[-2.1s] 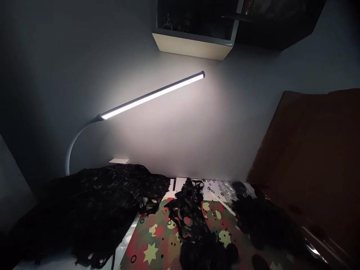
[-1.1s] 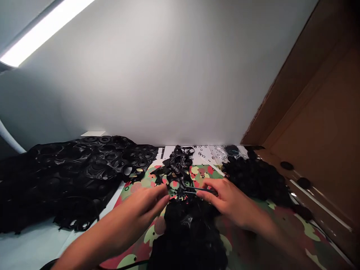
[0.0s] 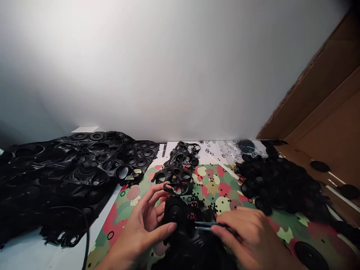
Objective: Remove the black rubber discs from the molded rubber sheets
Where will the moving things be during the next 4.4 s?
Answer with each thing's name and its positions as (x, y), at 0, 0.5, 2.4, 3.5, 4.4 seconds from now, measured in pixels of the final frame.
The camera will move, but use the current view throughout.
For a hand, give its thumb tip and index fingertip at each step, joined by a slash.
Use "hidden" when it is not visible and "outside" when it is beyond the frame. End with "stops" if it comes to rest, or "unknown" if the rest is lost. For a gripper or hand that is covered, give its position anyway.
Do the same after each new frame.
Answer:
blue metal tweezers: (207, 226) (204, 225) hidden hidden (266, 195)

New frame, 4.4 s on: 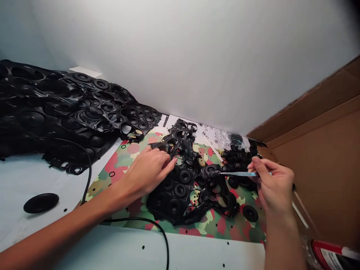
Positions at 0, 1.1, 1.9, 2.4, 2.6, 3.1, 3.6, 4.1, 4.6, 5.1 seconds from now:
black molded rubber sheet: (186, 189) (181, 189) (179, 190) (178, 189) (179, 189) (178, 191) (177, 192) (180, 194) (179, 195) (178, 198)
blue metal tweezers: (241, 174) (210, 183) (200, 191) (201, 187) (201, 184) (198, 182) (198, 181) (198, 182) (197, 180) (192, 180)
left hand: (177, 160)/(164, 171) (173, 159)/(164, 172) (180, 178)/(175, 169) (179, 177)/(174, 166) (180, 179)/(177, 168) (182, 181)/(181, 176) (182, 181)/(182, 172) (184, 182)/(188, 176) (185, 185)/(188, 177) (187, 184)/(176, 189)
right hand: (254, 158)/(251, 168) (216, 171)/(218, 180) (198, 190)/(196, 191) (202, 183)/(200, 190) (205, 180)/(206, 190) (199, 182)/(199, 187) (201, 180)/(201, 185) (202, 180)/(202, 186) (203, 182)/(201, 185) (198, 179)/(198, 187)

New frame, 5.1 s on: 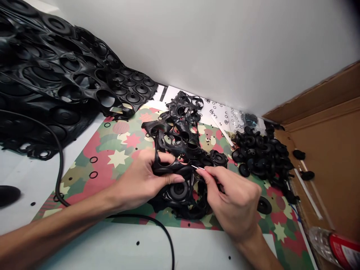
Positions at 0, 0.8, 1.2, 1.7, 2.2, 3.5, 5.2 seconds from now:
black molded rubber sheet: (179, 192) (176, 190) (177, 187) (173, 193) (174, 195) (180, 186) (188, 189)
blue metal tweezers: (197, 168) (197, 166) (217, 180) (198, 176) (194, 178) hidden (278, 161)
left hand: (191, 175)/(176, 180) (181, 178)/(178, 164) (182, 160)/(183, 162) (188, 164)/(187, 173) (186, 161)/(179, 177) (178, 145)/(173, 163) (175, 189)/(173, 170)
right hand: (205, 168)/(204, 177) (200, 165)/(200, 176) (223, 180)/(221, 187) (202, 178)/(203, 181) (201, 180)/(201, 190) unknown

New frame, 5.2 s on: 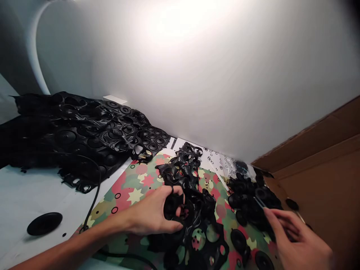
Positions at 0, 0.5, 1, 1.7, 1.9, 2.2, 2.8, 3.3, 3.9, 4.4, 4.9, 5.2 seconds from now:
black molded rubber sheet: (191, 229) (191, 233) stops
blue metal tweezers: (263, 205) (215, 176) (204, 164) (279, 192) (260, 227) (258, 244) (281, 217) outside (279, 266) (293, 223) (265, 256) (262, 255)
black rubber disc: (264, 261) (264, 261) (264, 261) (264, 261) (264, 261) (264, 261) (264, 261) (264, 261) (261, 256) (276, 208) hidden hidden
black rubber disc: (238, 240) (238, 240) (238, 240) (238, 240) (238, 240) (238, 240) (266, 205) hidden hidden hidden hidden hidden
left hand: (181, 227)/(180, 209) (183, 244)/(186, 211) (183, 242)/(186, 212) (185, 236)/(187, 212) (185, 234)/(187, 213) (187, 234)/(187, 216) (186, 232)/(187, 214) (185, 228)/(186, 218) stops
right hand: (260, 210)/(263, 214) (213, 177)/(217, 182) (204, 164)/(207, 170) (278, 192)/(287, 202) (265, 232)/(269, 238) (258, 248)/(262, 256) (284, 223)/(287, 226) outside (281, 265)/outside (301, 229)/(303, 228) (269, 258)/(265, 255) (266, 257)/(257, 250)

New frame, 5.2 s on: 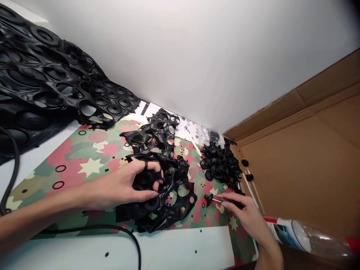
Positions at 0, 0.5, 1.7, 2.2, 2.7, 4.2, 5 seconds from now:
black molded rubber sheet: (160, 195) (160, 199) (158, 209) (160, 198) (162, 189) hidden (161, 203)
blue metal tweezers: (219, 199) (217, 196) (181, 181) outside outside (177, 211) (184, 203)
left hand: (157, 191)/(159, 182) (157, 194)/(159, 182) (142, 246)/(162, 218) unknown
right hand: (222, 199)/(216, 196) (220, 196)/(216, 198) (186, 190)/(185, 186) outside/(24, 208) outside (180, 221)/(178, 217) (183, 213)/(176, 206)

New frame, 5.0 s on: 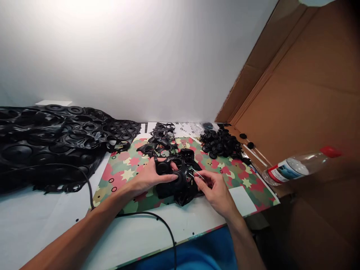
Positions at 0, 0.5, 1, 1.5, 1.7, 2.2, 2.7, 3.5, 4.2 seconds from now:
blue metal tweezers: (194, 173) (209, 167) (214, 171) (221, 172) (222, 172) (227, 173) (224, 177) (218, 179) hidden
right hand: (194, 178)/(191, 179) (203, 174)/(201, 174) (209, 180)/(208, 175) (210, 180)/(214, 186) (209, 179)/(214, 188) (213, 180)/(214, 184) (216, 176)/(218, 181) (215, 174)/(216, 178) (208, 162)/(216, 184)

